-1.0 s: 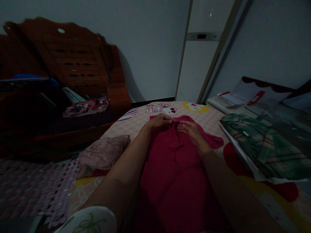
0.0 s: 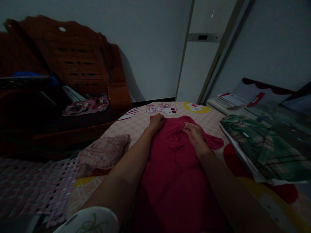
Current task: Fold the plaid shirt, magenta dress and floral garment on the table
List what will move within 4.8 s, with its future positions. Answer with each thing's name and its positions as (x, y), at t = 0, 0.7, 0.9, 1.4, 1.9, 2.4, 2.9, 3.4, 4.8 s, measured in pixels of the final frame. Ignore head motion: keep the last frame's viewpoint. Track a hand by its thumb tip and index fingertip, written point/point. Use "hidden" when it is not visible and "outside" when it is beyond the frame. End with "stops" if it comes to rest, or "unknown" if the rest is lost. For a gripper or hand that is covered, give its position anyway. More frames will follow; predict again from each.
left hand: (163, 121)/(165, 121) (163, 119)/(165, 119) (162, 119)/(164, 118) (161, 119)/(163, 119) (163, 119)/(164, 117) (167, 123)/(166, 119) (176, 128)/(180, 128) (177, 129)/(181, 127) (180, 135)/(183, 127)
right hand: (185, 124)/(186, 123) (184, 127)/(181, 124) (183, 129)/(179, 128) (179, 129)/(175, 127) (183, 129)/(181, 128) (186, 131)/(185, 129) (194, 113)/(191, 116) (180, 142)/(184, 148) (178, 152)/(187, 158)

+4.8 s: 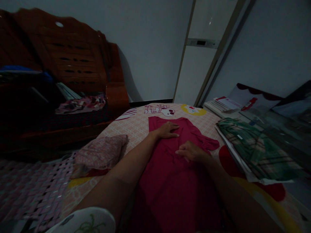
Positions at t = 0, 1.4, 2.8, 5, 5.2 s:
left hand: (178, 136)/(180, 128) (177, 123)/(179, 120) (171, 128)/(176, 130) (188, 128)/(184, 121) (188, 125)/(185, 126)
right hand: (176, 153)/(185, 159) (215, 139)/(213, 141) (201, 133)/(200, 134) (192, 139)/(189, 137) (192, 139)/(189, 137)

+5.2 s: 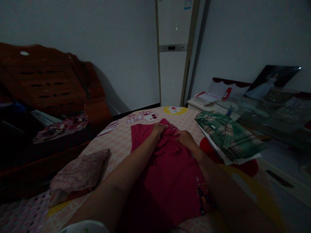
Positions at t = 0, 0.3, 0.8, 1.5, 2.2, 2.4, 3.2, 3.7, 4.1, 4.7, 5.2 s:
left hand: (169, 126)/(167, 127) (172, 132)/(168, 128) (168, 127)/(168, 130) (167, 125)/(167, 127) (164, 126)/(165, 126) (163, 121)/(165, 122) (170, 119)/(170, 121) (169, 121)/(169, 120) (161, 112)/(161, 109) (151, 137)/(150, 139) (153, 135)/(154, 137)
right hand: (175, 139)/(172, 137) (176, 135)/(173, 135) (173, 135)/(173, 137) (175, 136)/(175, 137) (177, 132)/(177, 135) (180, 130)/(181, 134) stops

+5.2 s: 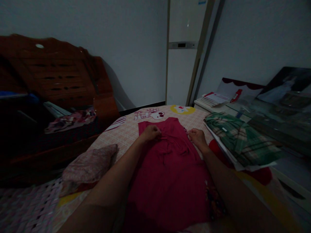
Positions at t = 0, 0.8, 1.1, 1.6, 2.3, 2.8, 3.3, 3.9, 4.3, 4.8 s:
left hand: (160, 134)/(161, 135) (167, 120)/(168, 121) (174, 120)/(173, 119) (176, 117)/(175, 117) (178, 119)/(179, 120) (171, 122)/(174, 120) (173, 147)/(176, 147) (160, 133)/(158, 136) (160, 135)/(158, 136) (158, 129)/(157, 132)
right hand: (188, 132)/(188, 136) (188, 132)/(188, 135) (188, 132)/(188, 135) (189, 131)/(189, 134) (189, 131)/(188, 134) (188, 132)/(188, 135) (186, 132)/(187, 132) (180, 158)/(182, 154) (183, 147)/(185, 151) (183, 147)/(183, 150)

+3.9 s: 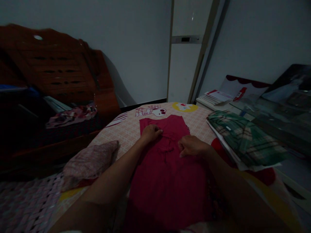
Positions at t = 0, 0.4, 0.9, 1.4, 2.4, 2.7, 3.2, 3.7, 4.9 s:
left hand: (161, 131)/(159, 133) (161, 132)/(159, 133) (159, 126)/(158, 129) (158, 129)/(159, 127) (178, 153)/(181, 155) (174, 152)/(180, 155) (177, 155)/(179, 156) (179, 150)/(180, 151) (187, 155)/(185, 157)
right hand: (182, 156)/(184, 152) (185, 145)/(187, 149) (186, 145)/(185, 148) (178, 149)/(179, 152) (184, 133)/(184, 136) (183, 136)/(183, 137) (182, 142)/(178, 137) (182, 138)/(179, 137) (186, 136)/(188, 139)

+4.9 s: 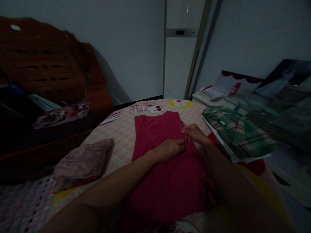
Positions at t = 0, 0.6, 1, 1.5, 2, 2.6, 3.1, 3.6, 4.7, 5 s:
magenta dress: (166, 163) (166, 162) (166, 162) (167, 160) (166, 158) (164, 156) (164, 152) (165, 149) (164, 130) (163, 131)
left hand: (183, 150)/(180, 153) (172, 150)/(172, 154) (174, 151)/(178, 152) (170, 149)/(175, 149) (159, 125)/(159, 127) (156, 224)/(163, 203) (156, 205)/(166, 194) unknown
right hand: (181, 132)/(183, 135) (181, 132)/(183, 135) (181, 132)/(183, 135) (182, 132)/(183, 134) (182, 131)/(183, 134) (188, 201)/(181, 180) (197, 194)/(180, 183) (207, 175)/(200, 170) (180, 113)/(180, 116) (179, 116)/(179, 119)

